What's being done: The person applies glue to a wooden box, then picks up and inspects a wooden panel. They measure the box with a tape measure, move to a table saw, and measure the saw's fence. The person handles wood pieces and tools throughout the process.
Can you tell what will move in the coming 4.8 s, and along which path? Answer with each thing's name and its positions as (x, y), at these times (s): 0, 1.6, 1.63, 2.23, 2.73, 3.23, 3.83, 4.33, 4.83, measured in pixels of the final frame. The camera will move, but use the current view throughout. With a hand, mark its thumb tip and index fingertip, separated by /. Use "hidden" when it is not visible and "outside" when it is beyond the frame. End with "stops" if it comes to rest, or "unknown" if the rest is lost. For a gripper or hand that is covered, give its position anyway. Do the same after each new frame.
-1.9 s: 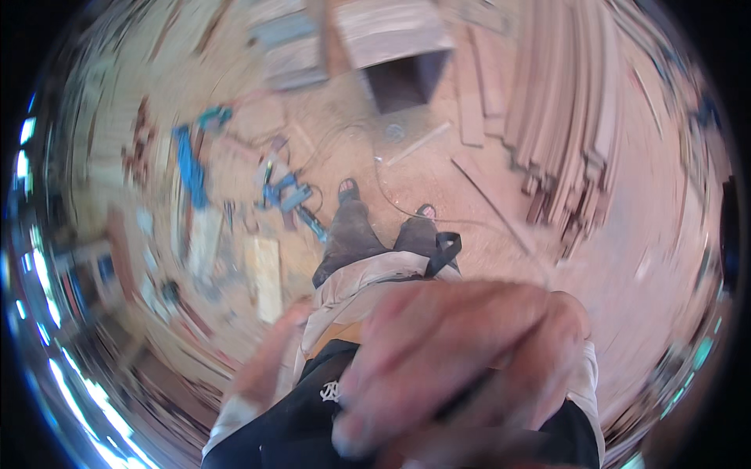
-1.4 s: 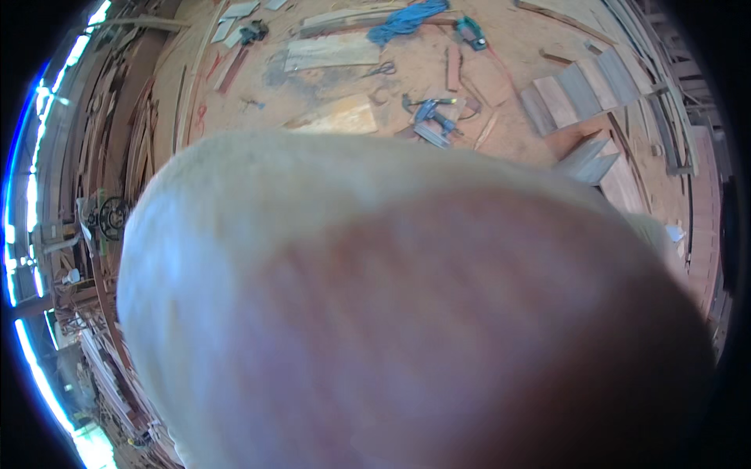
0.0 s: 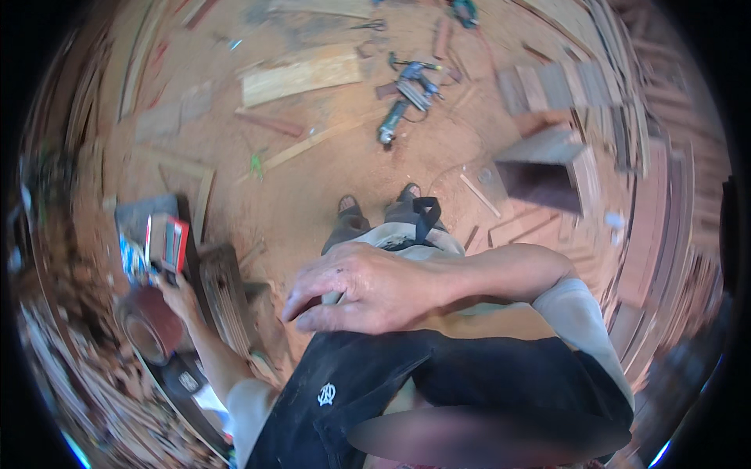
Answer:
teal and black tape measure: (168, 278) (562, 174) (561, 172) (562, 168) (562, 170) (563, 174) (564, 173) (561, 155) (561, 142)
left hand: (176, 271)/(160, 272) (547, 166)/(543, 164) (546, 158)/(542, 157) (564, 148)/(560, 144) (565, 151)/(561, 146) (566, 149)/(561, 146) (568, 153)/(563, 147) stops
right hand: (311, 329)/(299, 316) (569, 234)/(567, 231) (571, 238)/(569, 235) (578, 218)/(578, 217) (580, 219)/(580, 217) (580, 218)/(579, 216) (582, 217)/(582, 216) (581, 220)/(582, 220) (582, 222)/(583, 223)

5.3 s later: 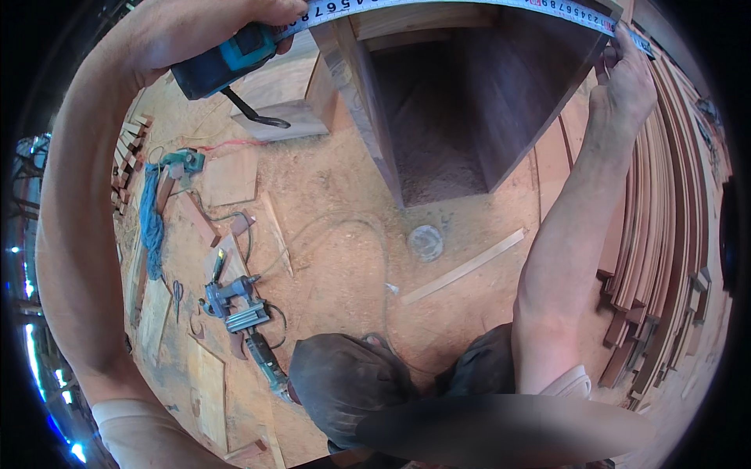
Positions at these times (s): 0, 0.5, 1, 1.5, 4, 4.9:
teal and black tape measure: (223, 62) (226, 58) (281, 40) (369, 19) (237, 61) (234, 69)
left hand: (300, 8)/(277, 35) (297, 12)/(263, 41) (281, 14)/(255, 47) (270, 13)/(254, 45) (308, 8)/(287, 38) (305, 10)/(282, 41)

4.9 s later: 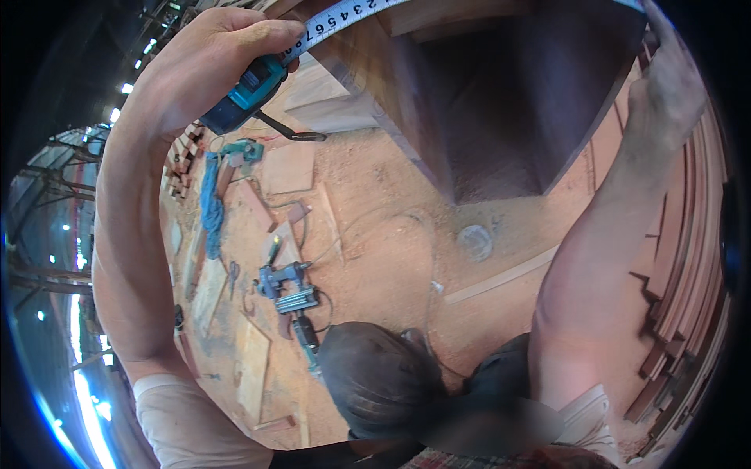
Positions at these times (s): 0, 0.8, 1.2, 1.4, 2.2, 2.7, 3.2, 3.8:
teal and black tape measure: (245, 94) (387, 161) outside outside outside outside outside outside
left hand: (300, 29)/(290, 59) (372, 155)/(365, 144) outside/(427, 468) unknown

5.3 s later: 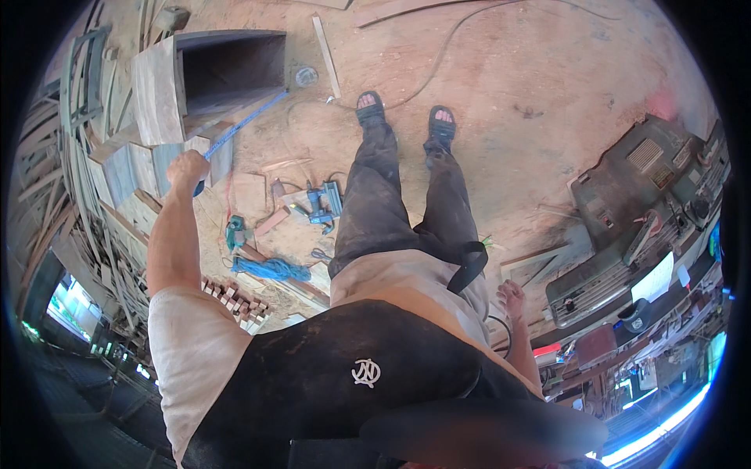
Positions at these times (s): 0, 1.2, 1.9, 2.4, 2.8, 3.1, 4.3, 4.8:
teal and black tape measure: (197, 184) (147, 180) (141, 174) (129, 179) (114, 168) (113, 167) (294, 157) (401, 130)
left hand: (199, 163)/(196, 163) (154, 160)/(151, 161) (150, 158)/(148, 158) (141, 162)/(136, 164) (133, 151)/(127, 162) (133, 151)/(125, 163) (315, 132)/(296, 129) (440, 128)/(415, 103)
right hand: (505, 283)/(506, 279) (493, 270)/(493, 266) (488, 271)/(488, 268) (475, 267)/(475, 266) (462, 264)/(461, 265) (464, 270)/(463, 270) (505, 231)/(506, 225) (649, 437)/(656, 424)

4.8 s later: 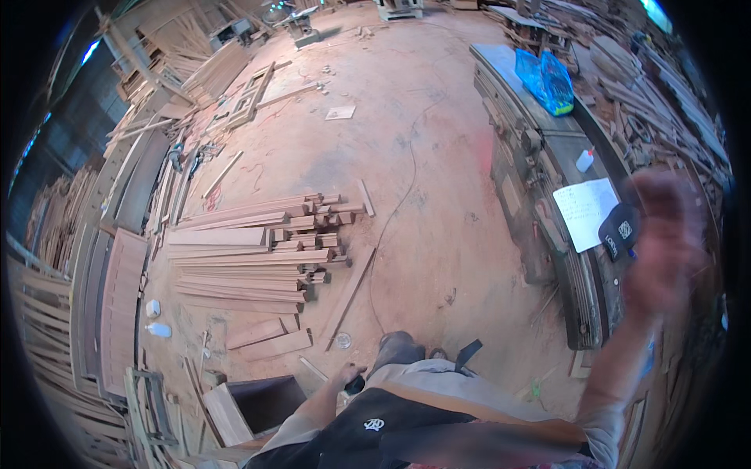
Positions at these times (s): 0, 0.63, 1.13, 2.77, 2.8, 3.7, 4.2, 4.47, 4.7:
teal and black tape measure: (354, 383) (356, 314) hidden (514, 434) (513, 435) (506, 459) outside outside outside
pale yellow wooden panel with a brown knot: (435, 452) (435, 452) (435, 452) (435, 452) (435, 452) outside outside outside outside
left hand: (366, 367)/(354, 367) (373, 302)/(366, 301) (397, 272)/(393, 270) (516, 438)/(504, 429) (513, 438)/(502, 429) (515, 461)/(501, 460) outside outside outside
right hand: (624, 215)/(618, 204) (570, 231)/(581, 210) (560, 420)/(571, 418) (449, 464)/(438, 462) (449, 463)/(437, 461) outside/(502, 468) outside outside outside

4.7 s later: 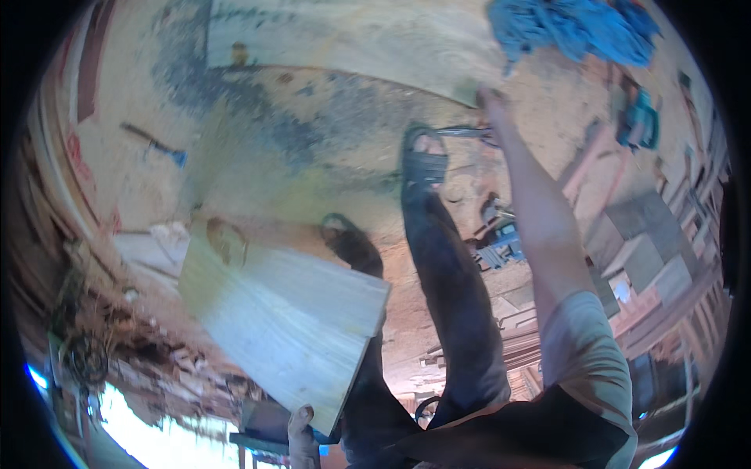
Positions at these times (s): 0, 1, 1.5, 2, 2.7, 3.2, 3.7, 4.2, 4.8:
teal and black tape measure: (329, 431) (242, 466) hidden hidden hidden hidden hidden hidden hidden
pale yellow wooden panel with a brown knot: (285, 319) (226, 326) (89, 143) hidden hidden hidden hidden hidden hidden
long grayish wooden panel: (352, 41) (633, 419) (632, 367) hidden hidden hidden hidden hidden hidden
left hand: (301, 408)/(318, 391) (200, 451)/(226, 462) unknown
right hand: (478, 85)/(482, 90) (617, 428)/(626, 396) (614, 370)/(614, 361) unknown

